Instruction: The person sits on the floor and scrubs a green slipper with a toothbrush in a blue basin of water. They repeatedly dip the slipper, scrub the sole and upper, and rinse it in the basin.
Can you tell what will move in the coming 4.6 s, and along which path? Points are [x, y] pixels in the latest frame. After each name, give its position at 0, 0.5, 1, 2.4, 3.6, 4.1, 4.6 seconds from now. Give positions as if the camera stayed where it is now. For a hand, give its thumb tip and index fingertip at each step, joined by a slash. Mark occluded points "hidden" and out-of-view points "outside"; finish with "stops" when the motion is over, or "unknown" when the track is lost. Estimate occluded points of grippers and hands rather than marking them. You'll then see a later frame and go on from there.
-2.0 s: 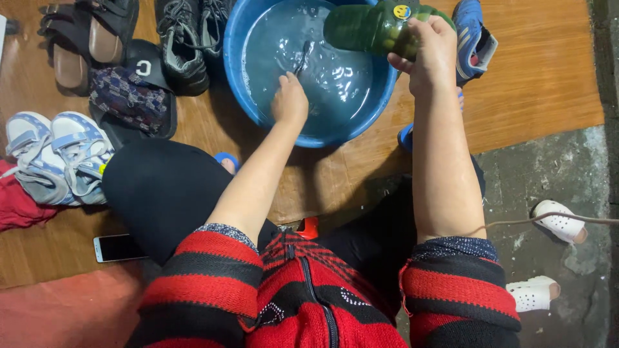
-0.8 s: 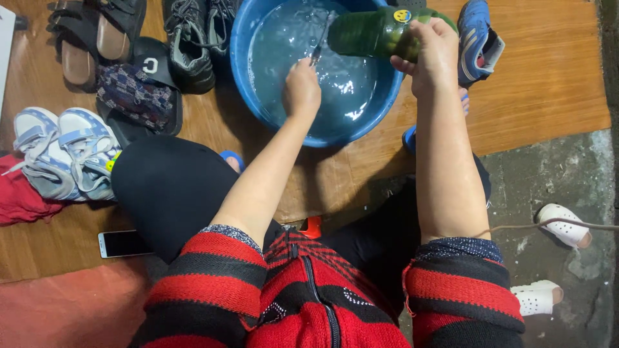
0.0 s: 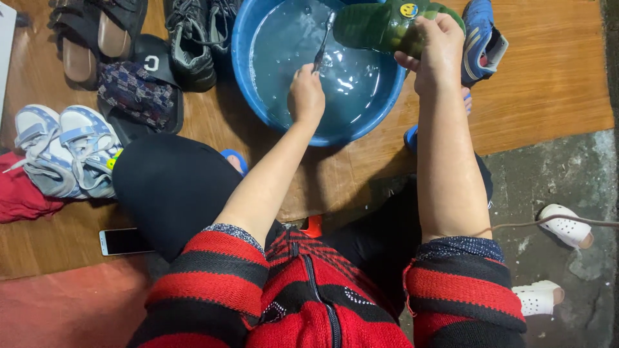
dark toothbrush: [321, 50] [349, 66] hidden [317, 55] hidden [343, 50] [333, 51]
left hand: [314, 73]/[316, 68] [341, 81]/[341, 70] [304, 103]/[306, 103] [307, 72]/[309, 67] [299, 111]/[301, 113] [331, 58]/[337, 50] [324, 64]/[326, 65]
right hand: [420, 19]/[420, 20] [419, 19]/[418, 21] [420, 19]/[421, 23] [419, 18]/[420, 25] [426, 17]/[425, 22] [431, 13]/[435, 23] [429, 14]/[428, 20]

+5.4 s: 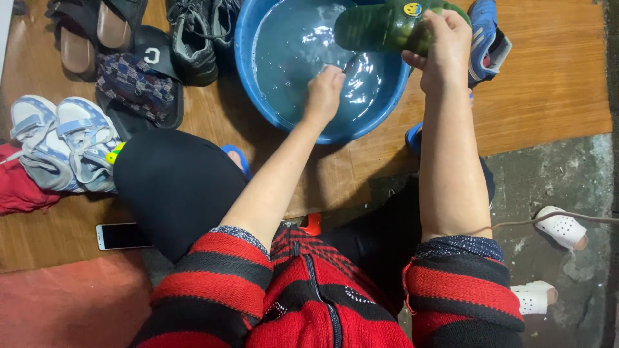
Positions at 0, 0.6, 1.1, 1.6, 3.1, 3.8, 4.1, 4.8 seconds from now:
dark toothbrush: [348, 64] [344, 60] [348, 63] [351, 55] [318, 75] [312, 49] [357, 53] [324, 46]
left hand: [337, 74]/[337, 80] [336, 70]/[334, 80] [338, 72]/[336, 84] [340, 72]/[341, 80] [316, 85]/[322, 96] [302, 69]/[302, 73] [342, 61]/[342, 72] [318, 63]/[321, 74]
right hand: [428, 13]/[428, 20] [418, 16]/[417, 22] [416, 16]/[415, 17] [414, 16]/[415, 19] [415, 19]/[422, 17] [430, 10]/[431, 12] stops

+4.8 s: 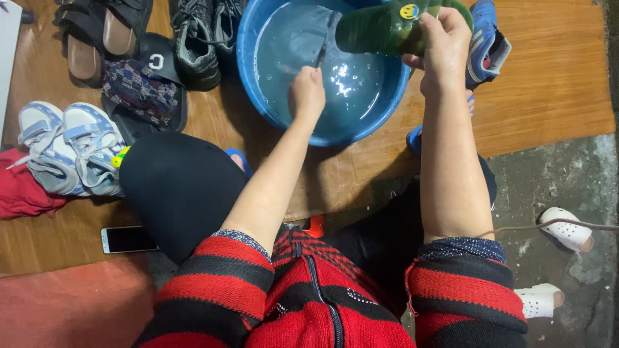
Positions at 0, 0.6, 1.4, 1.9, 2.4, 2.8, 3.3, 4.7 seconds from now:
green slipper with smiley badge: [402, 28] [403, 23] [403, 24] [400, 31] [398, 27] [369, 45] [351, 59] [366, 59]
dark toothbrush: [323, 51] [312, 63] [308, 47] [335, 51] [345, 41] [348, 36] [349, 38] [403, 42]
left hand: [318, 68]/[321, 78] [310, 83]/[314, 92] [300, 68]/[301, 70] [325, 68]/[324, 78] [348, 62]/[350, 66] [349, 55]/[351, 57] [353, 62]/[354, 61] [350, 58]/[352, 54]
right hand: [423, 16]/[424, 15] [431, 17]/[437, 24] [431, 15]/[433, 17] [420, 21]/[420, 18] [396, 30]/[394, 19] [347, 65]/[362, 55] [353, 80]/[363, 72] [434, 67]/[429, 53]

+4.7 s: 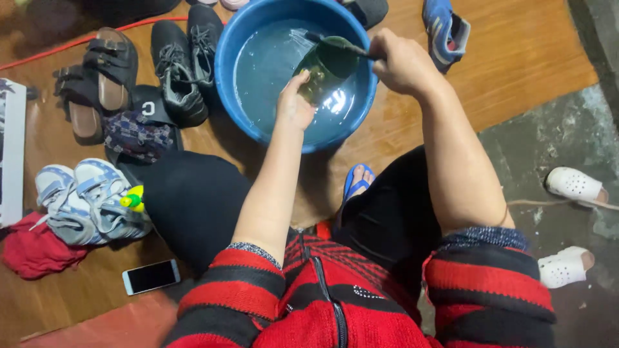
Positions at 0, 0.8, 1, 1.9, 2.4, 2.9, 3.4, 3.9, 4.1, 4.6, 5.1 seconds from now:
green slipper with smiley badge: [325, 70] [316, 70] [315, 76] [304, 78] [306, 83] [316, 85] [307, 85] [322, 94] [314, 89] [301, 87] [303, 87]
dark toothbrush: [350, 48] [345, 66] [358, 52] [339, 69] [360, 65] [334, 69] [371, 68] [331, 78] [339, 73] [371, 61] [351, 93]
left hand: [310, 71]/[312, 68] [319, 73]/[303, 85] [319, 77]/[315, 75] [315, 87]/[303, 86] [316, 95]/[316, 82] [323, 104]/[318, 96] [312, 98]/[308, 85] [326, 111]/[327, 100] [318, 103]/[315, 94] [299, 97]/[300, 82] [292, 90]/[300, 73]
right hand: [382, 64]/[375, 53] [361, 75]/[358, 68] [370, 67]/[369, 65] [357, 77]/[357, 76] [383, 67]/[379, 66] [359, 69]/[353, 70] [398, 70]/[390, 64] [356, 76]/[353, 82] [359, 72]/[361, 74] [392, 68]/[385, 64] [367, 96]/[364, 97]

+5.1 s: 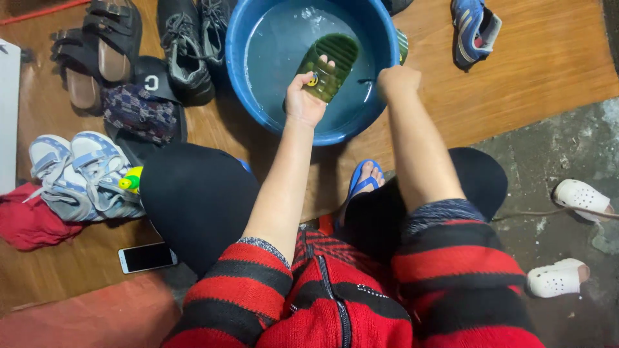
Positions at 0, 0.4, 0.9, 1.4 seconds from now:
green slipper with smiley badge: [324, 72] [311, 72] [327, 70] [327, 71]
dark toothbrush: [372, 82] [347, 72] [376, 36] [360, 48]
left hand: [312, 75]/[321, 57] [298, 70]/[305, 59] [307, 62]/[319, 62] [296, 54]/[326, 49]
right hand: [390, 86]/[386, 87] [358, 79]/[350, 76] [404, 41]/[394, 35] [386, 48]/[372, 42]

